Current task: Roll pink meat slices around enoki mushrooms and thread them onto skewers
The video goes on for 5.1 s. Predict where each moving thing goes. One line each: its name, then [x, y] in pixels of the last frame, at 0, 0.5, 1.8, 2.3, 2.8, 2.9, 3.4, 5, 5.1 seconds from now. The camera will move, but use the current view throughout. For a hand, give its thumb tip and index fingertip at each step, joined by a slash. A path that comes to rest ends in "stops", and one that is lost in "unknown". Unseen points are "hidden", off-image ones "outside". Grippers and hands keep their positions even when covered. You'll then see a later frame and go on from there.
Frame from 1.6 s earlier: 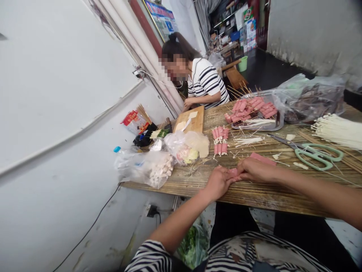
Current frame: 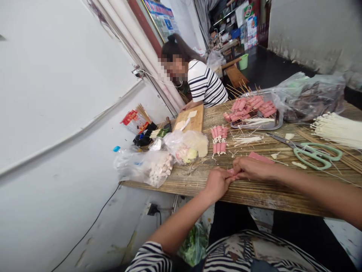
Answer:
pink meat roll with enoki: [232, 174] [231, 174] [231, 173] [230, 171] [230, 170] [230, 170] [231, 168] stops
bamboo skewer: hidden hidden hidden hidden hidden hidden hidden [288, 200] [266, 198]
left hand: [237, 178]/[237, 180] [235, 176]/[236, 177] [235, 176]/[234, 176] [235, 172]/[232, 178] [234, 171]/[233, 172] [234, 172]/[234, 173] [234, 170]/[234, 173] [233, 170]/[239, 167] [234, 170]/[239, 168]
right hand: [232, 178]/[239, 181] [234, 179]/[234, 182] [231, 174]/[239, 179] [232, 173]/[236, 176] [233, 170]/[235, 173] [235, 170]/[235, 172] [233, 171]/[238, 174] [316, 242]/[300, 214] [302, 240]/[286, 215]

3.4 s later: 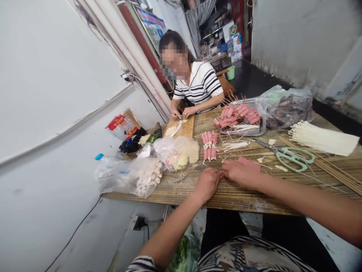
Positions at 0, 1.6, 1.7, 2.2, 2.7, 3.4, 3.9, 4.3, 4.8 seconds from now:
bamboo skewer: hidden [274, 202] [255, 202] [252, 202] [252, 202] [251, 202] [249, 202] [247, 198] [241, 188]
left hand: [225, 175]/[225, 178] [224, 175]/[229, 172] stops
right hand: [224, 176]/[228, 179] [301, 242]/[285, 216] [289, 241]/[274, 217] [277, 234]/[262, 215] [275, 233]/[261, 214] [273, 232]/[258, 210] [269, 226]/[256, 211] [264, 216]/[250, 202] [255, 199]/[243, 190]

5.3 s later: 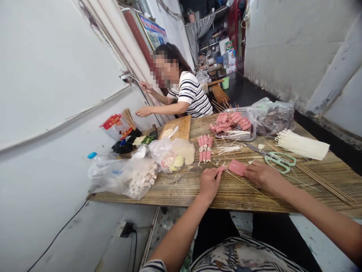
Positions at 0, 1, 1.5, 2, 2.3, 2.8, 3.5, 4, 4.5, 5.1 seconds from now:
pink meat slice: [238, 168] [209, 190] stops
small bunch of enoki mushrooms: [229, 149] [229, 149] [229, 149] [231, 144] [232, 143] [232, 150] [212, 166] [202, 173] [208, 187] [212, 191]
left hand: [223, 171]/[225, 170] [197, 182]/[199, 175] [198, 183]/[201, 175] [208, 166]/[213, 159] [228, 149]/[231, 143] [227, 153]/[231, 158] [211, 171]/[215, 174] [199, 176]/[201, 170] [206, 188]/[208, 186] [209, 195]/[213, 194]
right hand: [246, 175]/[246, 177] [210, 182]/[214, 186] [238, 147]/[239, 151] [237, 141]/[238, 144] [234, 143]/[233, 145] [239, 151]/[234, 146] [216, 169]/[219, 173] [196, 178]/[199, 178] [204, 189]/[210, 191] [212, 194]/[210, 197]

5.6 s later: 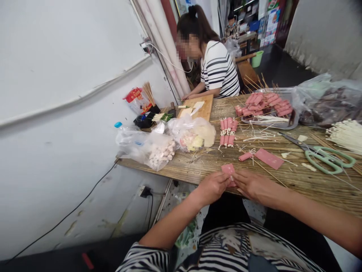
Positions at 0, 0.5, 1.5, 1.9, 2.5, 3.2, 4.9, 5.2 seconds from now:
left hand: [230, 184]/[235, 182] [232, 184]/[235, 183] [233, 182]/[235, 178] [232, 178]/[232, 178] [232, 180]/[231, 180] [234, 176]/[232, 177] [233, 174]/[233, 177] [230, 174]/[232, 175]

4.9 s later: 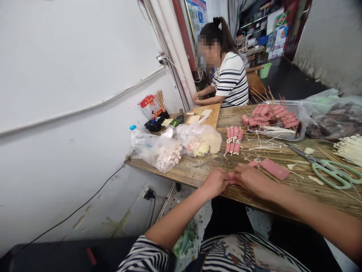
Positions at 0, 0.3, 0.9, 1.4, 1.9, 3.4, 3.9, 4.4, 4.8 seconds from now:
pink meat slice: [231, 177] [231, 176] [231, 176] [232, 175] [231, 174] [232, 173] [233, 171] [230, 170] [233, 169]
left hand: [237, 181]/[237, 184] [234, 181]/[236, 181] [237, 179]/[236, 183] [234, 182]/[235, 179] [236, 177]/[235, 181] [234, 174]/[236, 177] [233, 177]/[239, 174] [234, 173]/[233, 174] [233, 175]/[236, 172]

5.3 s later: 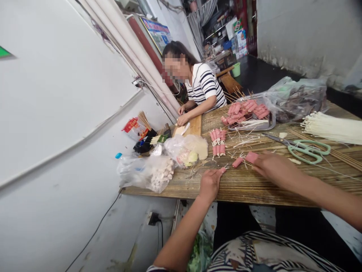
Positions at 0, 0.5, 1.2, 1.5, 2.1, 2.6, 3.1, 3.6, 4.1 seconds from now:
pink meat roll with enoki: [238, 162] [240, 173] [234, 182] [234, 182] [231, 182] [228, 179] [221, 176] [224, 176] [244, 163]
pink meat slice: [222, 170] [221, 170] [221, 170] [221, 170] [221, 170] [220, 170] [220, 171] [221, 172] [239, 160]
bamboo skewer: hidden [261, 179] [257, 187] [256, 187] [253, 188] [250, 187] [241, 183] [241, 182] [261, 170]
small bunch of enoki mushrooms: [226, 167] [225, 167] [225, 167] [225, 167] [225, 167] [224, 167] [225, 166] [226, 167] [245, 155]
left hand: [223, 174]/[227, 169] [223, 173]/[226, 170] [224, 172]/[226, 171] [224, 172]/[226, 171] [223, 172]/[226, 170] [222, 172]/[226, 169] [221, 171]/[226, 171] [222, 174]/[225, 170] [240, 165]/[244, 157]

